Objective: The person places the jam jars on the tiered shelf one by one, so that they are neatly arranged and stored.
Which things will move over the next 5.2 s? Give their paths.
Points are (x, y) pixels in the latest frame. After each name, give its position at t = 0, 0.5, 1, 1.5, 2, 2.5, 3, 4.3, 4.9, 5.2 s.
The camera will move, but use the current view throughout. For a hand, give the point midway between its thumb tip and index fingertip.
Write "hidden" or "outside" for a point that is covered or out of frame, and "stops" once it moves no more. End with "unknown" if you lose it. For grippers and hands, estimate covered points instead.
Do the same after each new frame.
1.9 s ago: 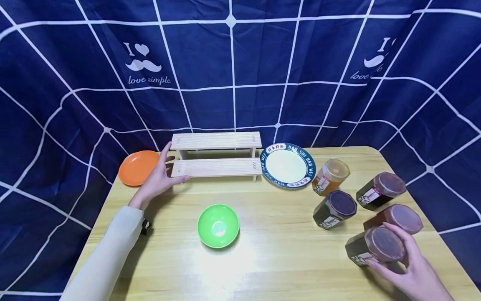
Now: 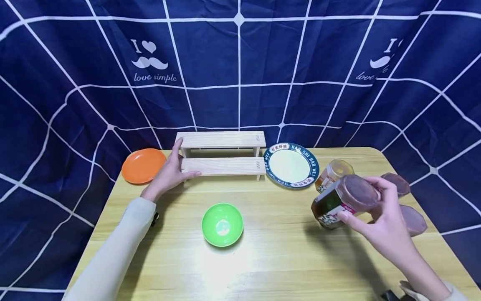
dark brown jam jar: (345, 201) (316, 176) (283, 162) (254, 149) (231, 133) (221, 127) (214, 125) stops
right hand: (363, 197) (332, 170) (296, 156) (265, 141) (241, 126) (229, 119) (222, 116) (224, 115) (248, 115) (262, 120)

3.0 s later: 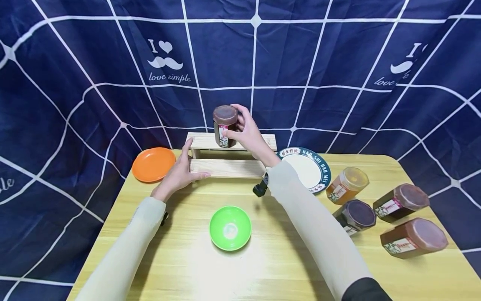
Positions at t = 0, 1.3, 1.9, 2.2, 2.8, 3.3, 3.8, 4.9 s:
right hand: (234, 118) (237, 117) (262, 118) (276, 123) (320, 137) (355, 160) (379, 187) (367, 218)

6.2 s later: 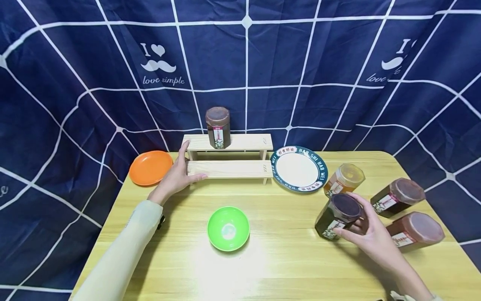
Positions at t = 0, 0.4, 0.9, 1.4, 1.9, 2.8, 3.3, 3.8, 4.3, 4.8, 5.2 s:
dark purple jam jar: (338, 216) (326, 210) (309, 191) (296, 171) (283, 155) (260, 131) (254, 128) (251, 127) stops
right hand: (350, 213) (338, 206) (324, 188) (310, 168) (295, 150) (271, 125) (264, 122) (260, 121) (259, 120) (267, 119) (281, 119)

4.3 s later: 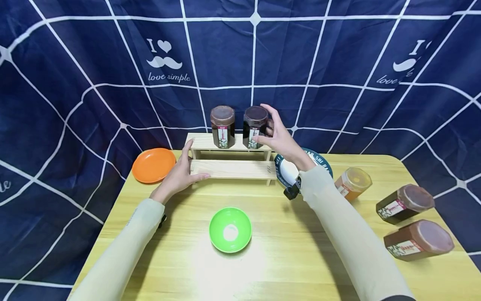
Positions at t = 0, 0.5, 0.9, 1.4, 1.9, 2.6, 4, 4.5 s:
yellow-orange jam jar: (353, 184) (353, 184) (353, 184) (353, 184) (353, 184) (353, 184) (352, 189) (350, 194)
right hand: (265, 120) (273, 119) (288, 119) (318, 126) (355, 141) (376, 164) (365, 183) (364, 187)

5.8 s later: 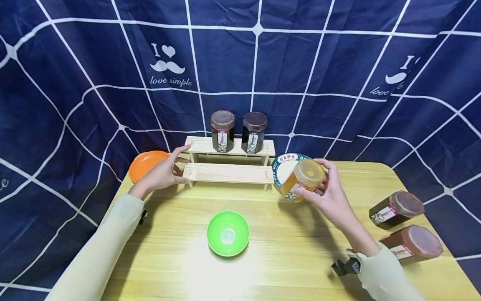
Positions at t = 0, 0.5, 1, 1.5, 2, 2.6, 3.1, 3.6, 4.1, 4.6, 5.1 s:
yellow-orange jam jar: (303, 180) (276, 170) (247, 166) (225, 164) (211, 165) (208, 163) (205, 161) stops
right hand: (315, 175) (287, 165) (256, 159) (231, 157) (216, 159) (215, 161) (214, 161) (213, 161) (218, 162) (226, 164) (249, 168)

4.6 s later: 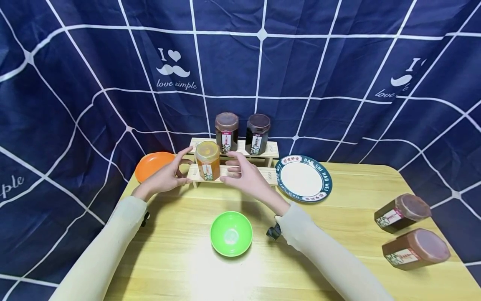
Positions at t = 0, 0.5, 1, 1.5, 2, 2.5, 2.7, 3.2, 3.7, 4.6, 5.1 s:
red jam jar: (416, 248) (416, 248) (416, 248) (416, 248) (416, 248) (416, 248) (416, 248) (416, 248) (423, 252) (416, 250) (406, 246)
right hand: (230, 166) (252, 169) (282, 177) (321, 190) (363, 199) (404, 212) (418, 219) (436, 232) (432, 242) (425, 244) (410, 239)

